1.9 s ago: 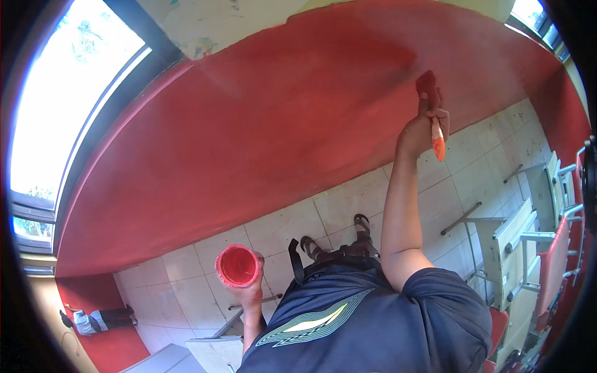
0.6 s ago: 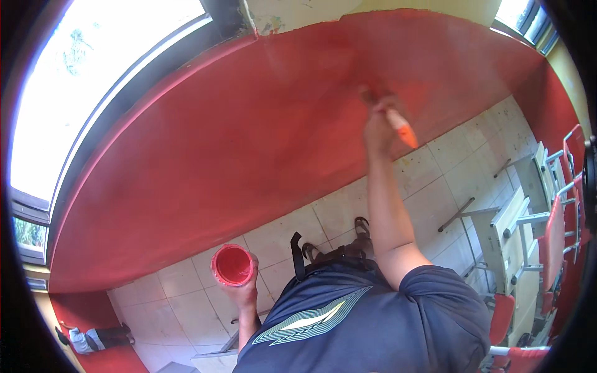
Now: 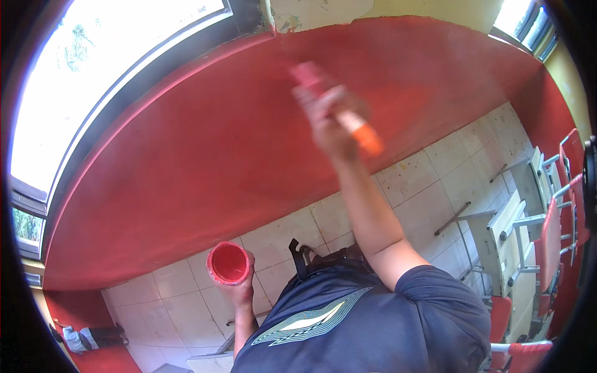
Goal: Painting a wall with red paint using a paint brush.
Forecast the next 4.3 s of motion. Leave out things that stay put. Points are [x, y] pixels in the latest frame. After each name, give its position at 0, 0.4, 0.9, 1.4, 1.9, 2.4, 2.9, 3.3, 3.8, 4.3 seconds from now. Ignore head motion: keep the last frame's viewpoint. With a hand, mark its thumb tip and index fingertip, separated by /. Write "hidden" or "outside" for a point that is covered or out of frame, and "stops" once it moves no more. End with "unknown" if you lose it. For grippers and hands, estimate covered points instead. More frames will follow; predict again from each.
paint brush with orange handle: [338, 108] [392, 91] [416, 100] [285, 118] [308, 113] [452, 97] [387, 114] [336, 141] [331, 118] [339, 113]
red plastic paint cup: [229, 263] [218, 266] [221, 263] [223, 264] [223, 266] [222, 267] [234, 263] [245, 260] [240, 260] [236, 264]
left hand: [254, 262]/[218, 252] [241, 264]/[208, 257] stops
right hand: [309, 90]/[324, 112] [379, 80]/[382, 93] [398, 79]/[403, 98] [254, 107]/[277, 127] [283, 94]/[290, 115] [435, 79]/[436, 92] [367, 114]/[377, 129] [328, 132]/[337, 137] [325, 115]/[330, 115] [323, 113]/[331, 114]

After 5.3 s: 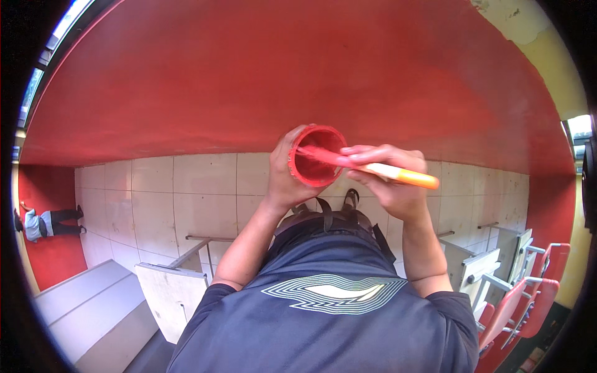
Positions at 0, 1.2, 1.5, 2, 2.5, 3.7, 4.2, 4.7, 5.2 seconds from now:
paint brush with orange handle: [368, 167] [388, 144] [445, 126] [439, 121] [490, 143] [483, 146] [410, 109] [467, 130] [453, 118]
red plastic paint cup: [317, 157] [334, 148] [330, 162] [334, 183] [353, 189] [372, 195] [342, 203] [279, 197] [237, 176]
left hand: [334, 173]/[312, 130] [354, 165]/[339, 127] [349, 178]/[329, 141] [354, 194]/[334, 161] [365, 198]/[350, 166] [385, 203]/[364, 175] [363, 207]/[333, 185] [308, 201]/[274, 177] [264, 187]/[232, 161]
right hand: [352, 168]/[357, 157] [397, 143]/[398, 134] [441, 126]/[447, 136] [440, 122]/[437, 124] [488, 132]/[484, 139] [483, 137]/[480, 135] [414, 97]/[414, 103] [459, 120]/[458, 120] [446, 99]/[443, 114]

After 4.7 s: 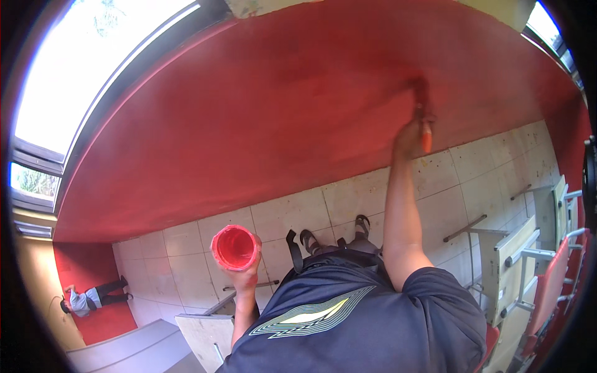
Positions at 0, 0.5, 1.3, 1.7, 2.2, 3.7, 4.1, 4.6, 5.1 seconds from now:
paint brush with orange handle: [424, 117] [380, 119] [404, 107] [308, 119] [245, 135] [279, 89] [283, 105] [451, 125] [390, 139]
red plastic paint cup: [235, 248] [211, 237] [211, 238] [212, 235] [217, 234] [212, 239] [215, 236] [224, 229] [268, 225]
left hand: [262, 246]/[228, 234] [234, 240]/[205, 226] [234, 241]/[207, 226] [235, 237]/[206, 223] [242, 238]/[213, 222] [233, 243]/[207, 228] [236, 241]/[210, 225] [243, 236]/[220, 220] [288, 231]/[261, 213]
right hand: [411, 111]/[410, 112] [364, 103]/[368, 119] [379, 85]/[384, 106] [289, 107]/[300, 121] [248, 120]/[246, 126] [257, 79]/[267, 95] [273, 89]/[274, 99] [438, 112]/[435, 114] [391, 138]/[380, 138]

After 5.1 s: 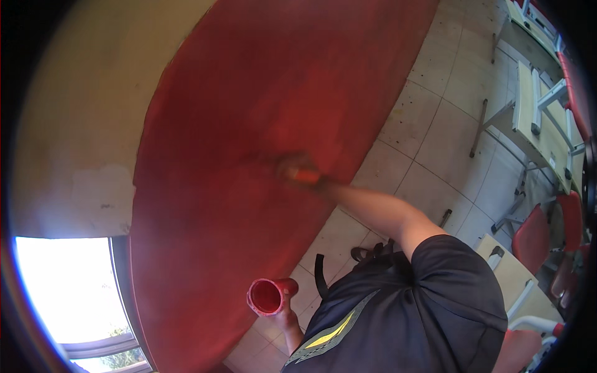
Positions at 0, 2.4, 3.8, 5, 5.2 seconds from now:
paint brush with orange handle: [289, 172] [358, 174] [262, 264] [341, 114] [366, 79]
red plastic paint cup: [269, 296] [285, 267] [276, 260] [314, 247] [316, 245]
left hand: [285, 291]/[259, 290] [312, 259]/[272, 254] [295, 258]/[261, 245] [336, 244]/[298, 238] [340, 243]/[299, 237]
right hand: [285, 173]/[284, 176] [355, 175]/[356, 169] [268, 270]/[258, 264] [329, 123]/[339, 124] [353, 81]/[361, 87]

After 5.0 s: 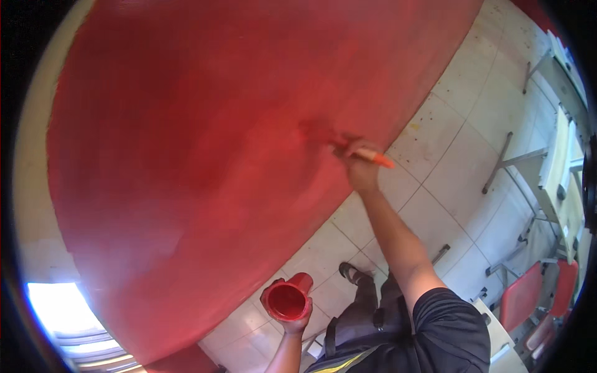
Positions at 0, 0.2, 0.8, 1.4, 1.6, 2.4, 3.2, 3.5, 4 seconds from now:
paint brush with orange handle: [349, 146] [392, 103] [382, 105] [376, 106] [397, 80] [307, 198] [296, 197] [401, 61] [356, 118]
red plastic paint cup: [287, 298] [290, 298] [298, 292] [298, 294] [299, 294] [298, 291] [296, 289] [300, 289] [291, 302]
left hand: [313, 300]/[271, 285] [317, 299]/[272, 284] [326, 294]/[280, 278] [327, 296]/[279, 279] [326, 296]/[280, 280] [323, 293]/[277, 277] [324, 292]/[276, 277] [326, 294]/[278, 277] [320, 307]/[276, 288]
right hand: [330, 156]/[343, 161] [373, 102]/[382, 113] [365, 107]/[374, 117] [359, 109]/[364, 116] [384, 86]/[385, 92] [299, 188]/[297, 190] [297, 186]/[304, 189] [375, 54]/[385, 68] [333, 121]/[341, 127]

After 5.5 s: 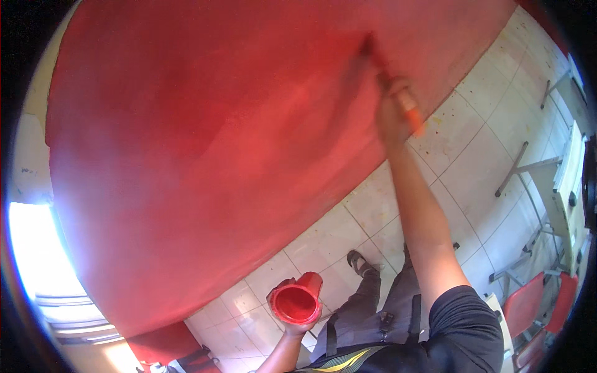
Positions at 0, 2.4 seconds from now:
paint brush with orange handle: [394, 86] [453, 64]
red plastic paint cup: [297, 301] [363, 229]
left hand: [324, 307]/[278, 286] [391, 238]/[344, 210]
right hand: [375, 85]/[376, 99] [446, 62]/[440, 65]

